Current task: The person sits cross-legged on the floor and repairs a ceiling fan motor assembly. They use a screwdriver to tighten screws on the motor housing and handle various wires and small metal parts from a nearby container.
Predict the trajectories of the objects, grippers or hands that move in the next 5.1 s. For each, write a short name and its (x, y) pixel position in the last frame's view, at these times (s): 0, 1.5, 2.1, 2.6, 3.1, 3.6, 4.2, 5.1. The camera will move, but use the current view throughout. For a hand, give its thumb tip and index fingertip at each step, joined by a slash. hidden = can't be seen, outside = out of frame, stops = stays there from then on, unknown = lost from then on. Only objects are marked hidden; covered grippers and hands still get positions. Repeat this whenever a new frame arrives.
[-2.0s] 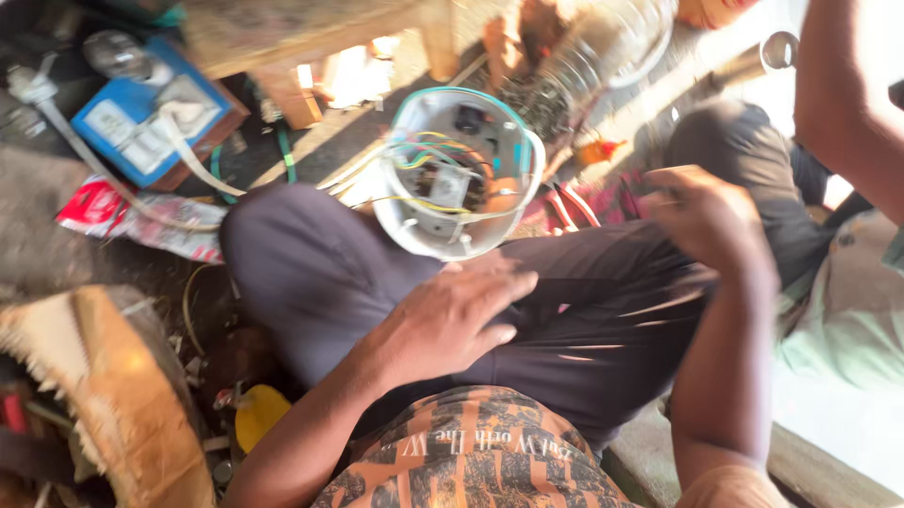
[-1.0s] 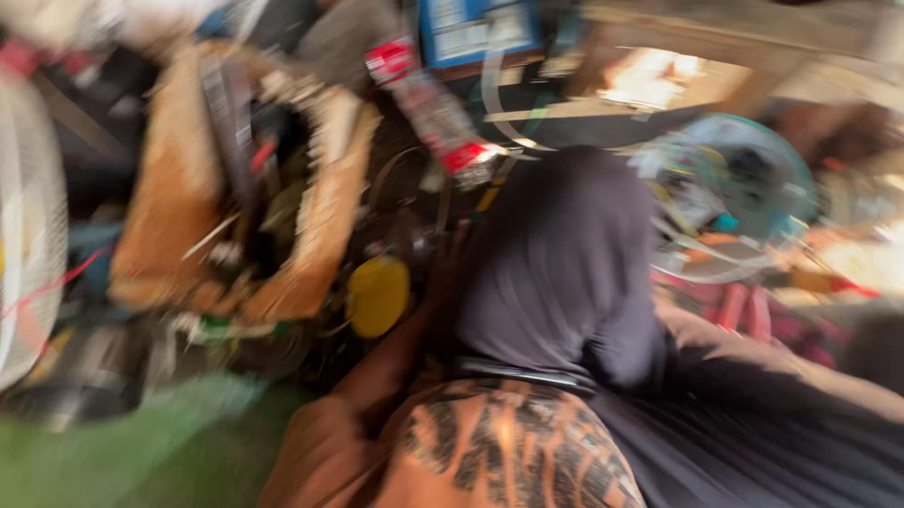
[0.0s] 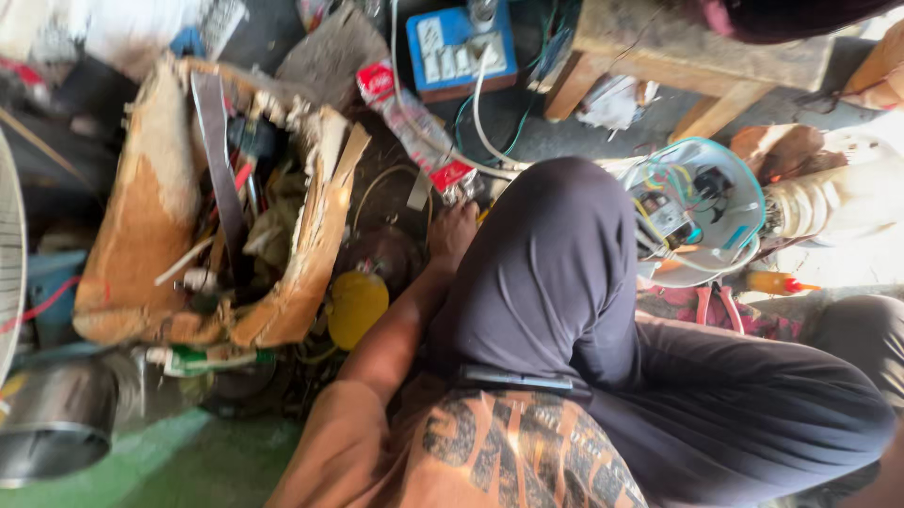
green-handled screwdriver with yellow shaft sleeve: (482, 216) (668, 286) outside outside outside outside (840, 296) (806, 293)
left hand: (486, 222)/(472, 214) (688, 283)/(689, 288) (837, 232)/(869, 218) (758, 242)/(804, 232) (756, 241)/(797, 225) (765, 248)/(796, 235) (764, 304)/(777, 307) (741, 292)/(771, 285)
right hand: (768, 299)/(766, 293) (631, 347)/(667, 343) outside outside outside outside (888, 312)/outside (818, 297)/outside

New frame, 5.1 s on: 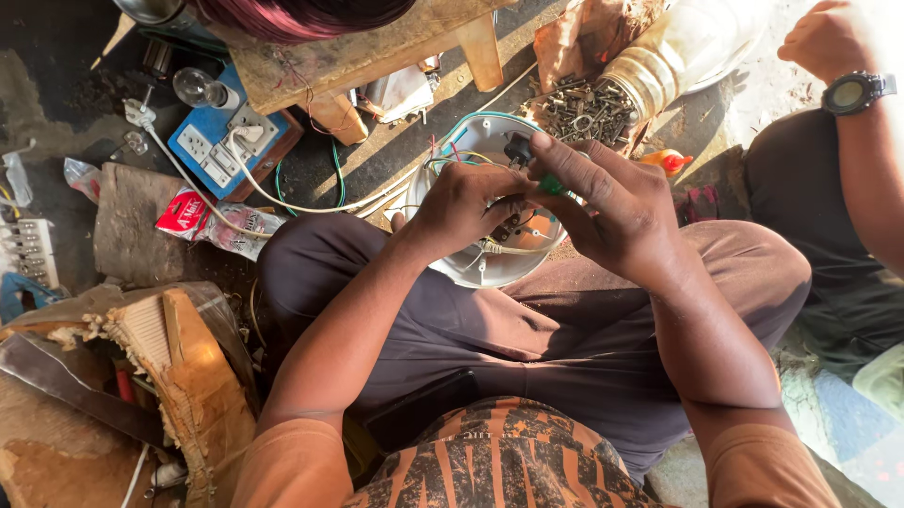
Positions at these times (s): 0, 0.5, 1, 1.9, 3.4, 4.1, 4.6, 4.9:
green-handled screwdriver with yellow shaft sleeve: (545, 185) (545, 186) (543, 183) (551, 178) hidden (509, 189) (515, 182) (515, 178)
white motor housing with teal rim and wiring: (490, 200) (490, 200) (490, 200) (490, 200) (490, 200) (475, 191) stops
left hand: (525, 207)/(536, 185) (532, 207)/(535, 179) (535, 205)/(543, 175) (513, 202)/(530, 182) (503, 192)/(509, 170) (434, 137)/(443, 118) stops
right hand: (536, 197)/(539, 133) (538, 195)/(535, 139) (538, 192)/(538, 137) (543, 190)/(543, 130) (525, 214)/(498, 174) (506, 195)/(492, 137) (510, 197)/(497, 137) (508, 191)/(493, 126)

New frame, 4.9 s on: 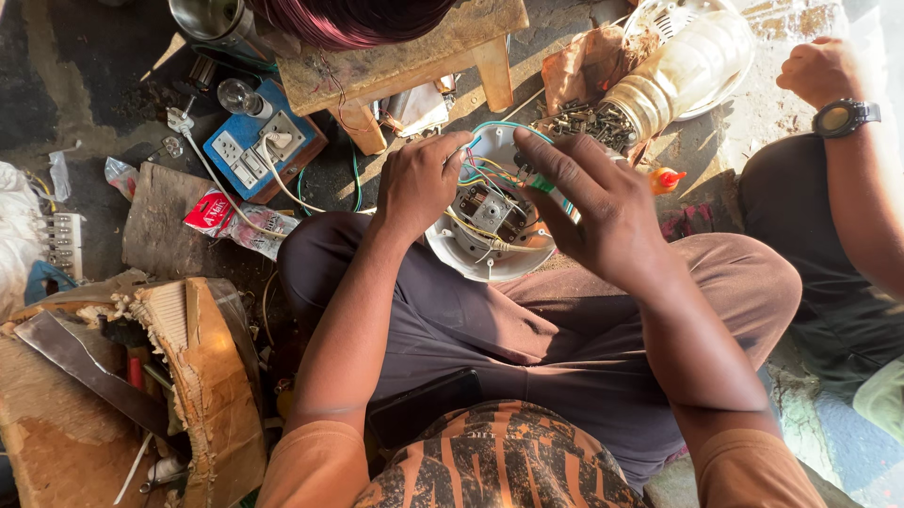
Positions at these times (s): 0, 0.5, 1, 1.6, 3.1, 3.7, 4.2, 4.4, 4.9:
green-handled screwdriver with yellow shaft sleeve: (538, 183) (539, 188) (546, 182) (545, 184) (527, 193) hidden hidden hidden (563, 191)
right hand: (530, 197)/(521, 134) (543, 204)/(523, 149) (541, 190)/(535, 132) (532, 197)/(539, 137) (533, 203)/(519, 149) (516, 211)/(495, 162) (524, 200)/(507, 136) (514, 215)/(504, 159) (534, 213)/(575, 211)

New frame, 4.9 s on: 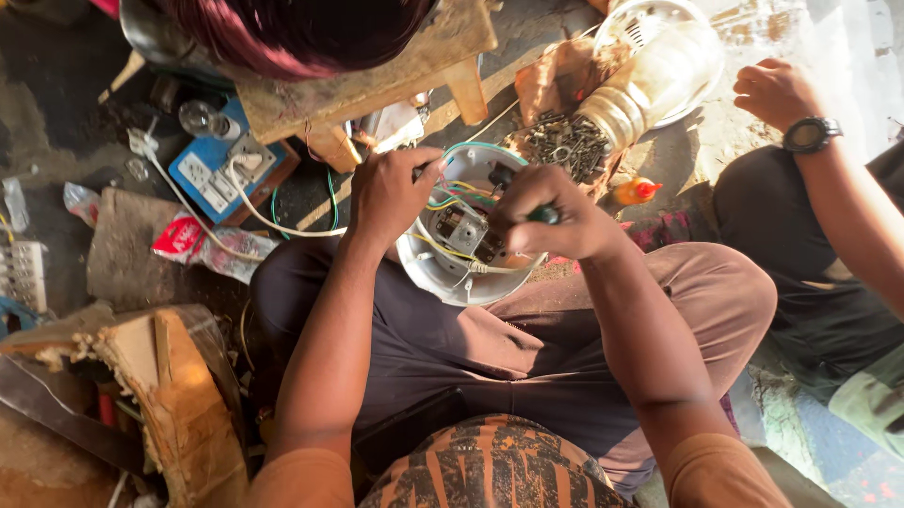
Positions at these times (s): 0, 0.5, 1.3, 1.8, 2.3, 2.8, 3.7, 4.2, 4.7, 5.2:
green-handled screwdriver with yellow shaft sleeve: (540, 216) (535, 216) (549, 215) (548, 217) (550, 214) (546, 216) hidden hidden (491, 217) (523, 227)
white motor housing with teal rim and wiring: (472, 224) (472, 224) (470, 223) (467, 223) (467, 224) (468, 224) (459, 221) stops
left hand: (443, 161)/(440, 152) (446, 166)/(442, 156) (443, 163)/(439, 161) (441, 163)/(439, 161) (441, 164)/(439, 161) (444, 165)/(442, 163) (441, 163)/(429, 167) (438, 164)/(427, 168) (434, 165)/(426, 169) (403, 138)/(422, 147)
right hand: (512, 242)/(553, 234) (557, 213)/(565, 233) (572, 196)/(554, 234) (580, 190)/(549, 233) (587, 185)/(550, 231) (577, 188)/(544, 234) (503, 203)/(546, 227) (477, 192)/(515, 224) (521, 180)/(549, 227) (512, 167)/(537, 215)

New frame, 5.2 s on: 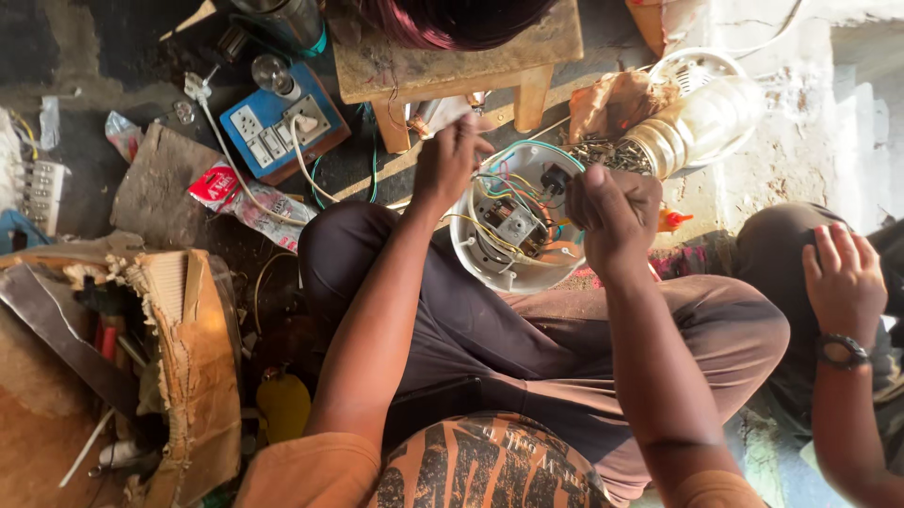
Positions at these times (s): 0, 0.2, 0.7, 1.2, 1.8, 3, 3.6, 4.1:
green-handled screwdriver with yellow shaft sleeve: (602, 230) (617, 237) (719, 257) (608, 250) (536, 352) (558, 341) (614, 328) (599, 307)
white motor housing with teal rim and wiring: (521, 216) (521, 216) (521, 216) (521, 216) (525, 215) (530, 216) (534, 178) (539, 181)
left hand: (479, 118)/(490, 131) (480, 121)/(485, 129) (496, 134)/(495, 132) (478, 122)/(495, 118) (488, 137)/(497, 126) (486, 160)/(500, 146) (469, 196)/(479, 129) (465, 155)/(460, 124)
right hand: (605, 170)/(609, 222) (679, 243)/(663, 268) (768, 252)/(763, 245) (601, 247)/(603, 235) (478, 339)/(492, 329) (459, 334)/(476, 325) (551, 276)/(556, 269) (549, 272)/(583, 264)

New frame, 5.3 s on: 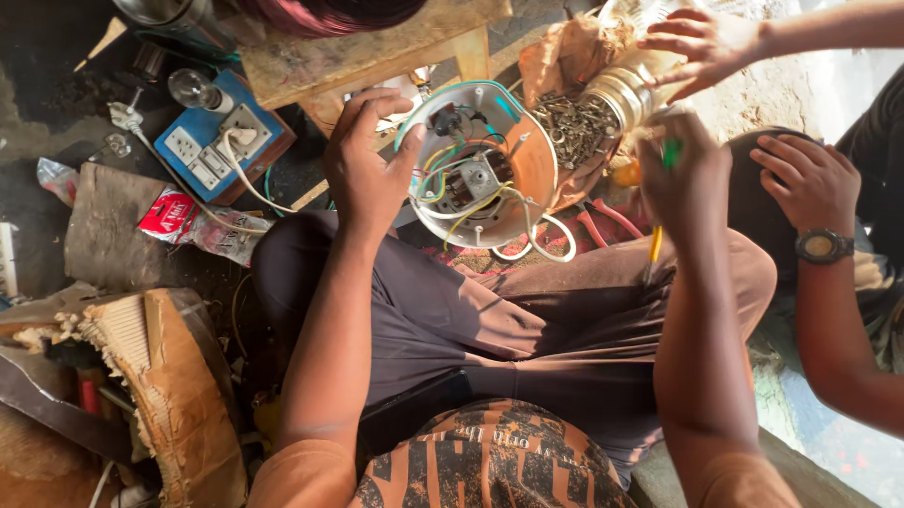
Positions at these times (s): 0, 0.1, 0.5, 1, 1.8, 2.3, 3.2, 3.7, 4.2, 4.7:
green-handled screwdriver with yellow shaft sleeve: (660, 219) (643, 201) hidden hidden hidden (592, 245) (590, 240) (594, 241) (588, 237) (586, 254)
white motor housing with teal rim and wiring: (477, 165) (479, 165) (485, 161) (483, 166) (493, 165) (475, 174) (468, 181) stops
left hand: (417, 128)/(402, 106) (422, 124)/(410, 106) (426, 114)/(419, 106) (430, 121)/(421, 110) (495, 106)/(484, 79) (453, 97)/(451, 84) (431, 105)/(430, 83) (432, 107)/(424, 89) stops
right hand: (638, 140)/(645, 131) (606, 139)/(613, 128) (596, 156)/(585, 104) (574, 177)/(560, 131) (543, 204)/(534, 168) (566, 192)/(561, 167) (566, 171)/(551, 151) (562, 182)/(576, 149) (573, 174)/(579, 145) (565, 185)/(570, 171)

